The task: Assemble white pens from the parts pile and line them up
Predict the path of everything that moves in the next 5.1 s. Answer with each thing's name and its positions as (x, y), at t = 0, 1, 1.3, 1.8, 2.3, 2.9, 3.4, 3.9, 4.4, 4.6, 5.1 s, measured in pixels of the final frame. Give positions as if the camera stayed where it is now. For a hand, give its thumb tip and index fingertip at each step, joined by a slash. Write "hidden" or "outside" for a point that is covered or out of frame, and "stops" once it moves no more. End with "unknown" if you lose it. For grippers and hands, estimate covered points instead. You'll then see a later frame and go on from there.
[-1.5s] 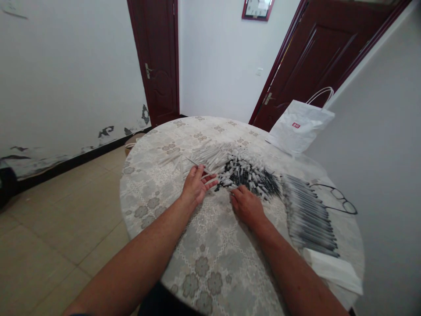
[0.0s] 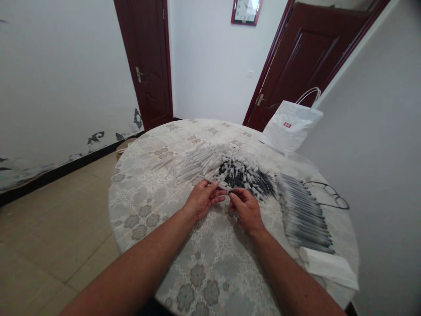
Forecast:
translucent white pen barrel: (215, 185) (216, 185) (216, 186) (216, 186) (218, 189) (220, 189) (220, 188) (226, 185) (230, 184) (228, 185) (232, 185)
left hand: (219, 182)/(217, 184) (220, 183)/(216, 184) (221, 184)/(216, 184) (221, 186)/(219, 188) (223, 187)/(221, 190) (224, 188)/(221, 191) (224, 188)/(221, 190) (232, 185)/(227, 185) (234, 184)/(229, 184) stops
right hand: (231, 194)/(231, 191) (232, 193)/(231, 191) (230, 195)/(230, 193) (232, 195)/(231, 193) (234, 196)/(232, 200) (234, 196)/(233, 205) (234, 194)/(233, 204) (241, 191)/(237, 195) (244, 192)/(241, 194) (243, 193)/(240, 198) (249, 189)/(244, 201)

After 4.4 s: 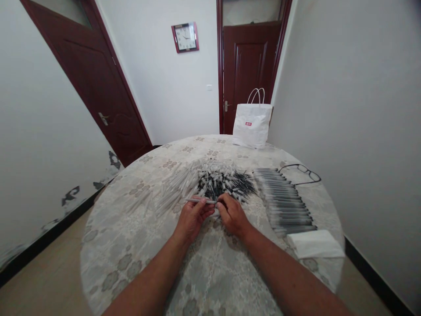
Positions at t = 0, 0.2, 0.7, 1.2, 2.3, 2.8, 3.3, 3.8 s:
translucent white pen barrel: (204, 201) (203, 202) (206, 202) (208, 198) (219, 191) (220, 190) (219, 191) (216, 193)
left hand: (207, 200)/(204, 201) (206, 202)/(204, 203) (204, 200)/(205, 200) (203, 199)/(203, 198) (194, 211)/(196, 207) (213, 212)/(218, 207) (201, 211)/(204, 206) unknown
right hand: (219, 204)/(217, 206) (218, 205)/(217, 211) (222, 199)/(222, 212) (222, 196)/(221, 201) (233, 189)/(233, 190) (233, 189)/(233, 189) (233, 189)/(232, 189) (231, 191)/(230, 191)

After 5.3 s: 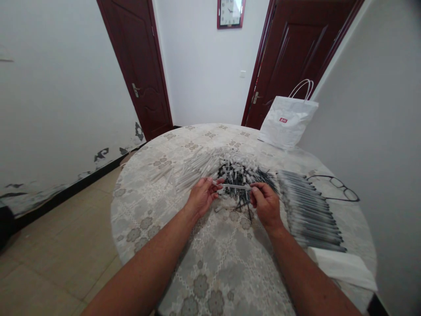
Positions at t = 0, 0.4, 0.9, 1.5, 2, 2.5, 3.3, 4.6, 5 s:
translucent white pen barrel: (236, 186) (234, 186) (227, 189) (222, 189) (225, 190) (244, 192) (299, 184) hidden hidden
left hand: (214, 178)/(213, 182) (215, 178)/(213, 181) (210, 175)/(210, 177) (209, 174)/(211, 178) (214, 175)/(215, 178) (232, 192)/(230, 193) (221, 214)/(223, 207) (220, 200)/(220, 197) (206, 188)/(203, 186)
right hand: (253, 188)/(251, 187) (250, 189)/(247, 187) (237, 199)/(233, 193) (234, 202)/(230, 196) (234, 200)/(231, 198) (251, 197)/(249, 195) (308, 189)/(302, 186) (238, 196)/(236, 190) (243, 194)/(242, 189)

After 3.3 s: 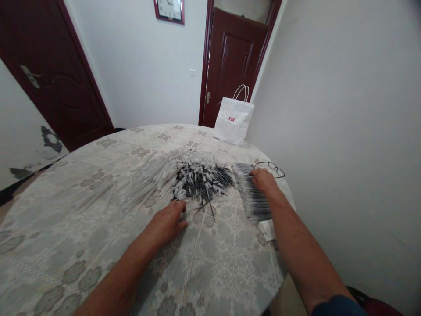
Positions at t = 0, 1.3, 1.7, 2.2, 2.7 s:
left hand: (183, 223)/(185, 215) (181, 209)/(182, 205) (164, 199)/(160, 198) (150, 202)/(148, 202) (159, 196)/(159, 195)
right hand: (254, 177)/(250, 175) (199, 198)/(198, 193) (205, 195)/(204, 190) (212, 189)/(210, 184) (215, 186)/(213, 179)

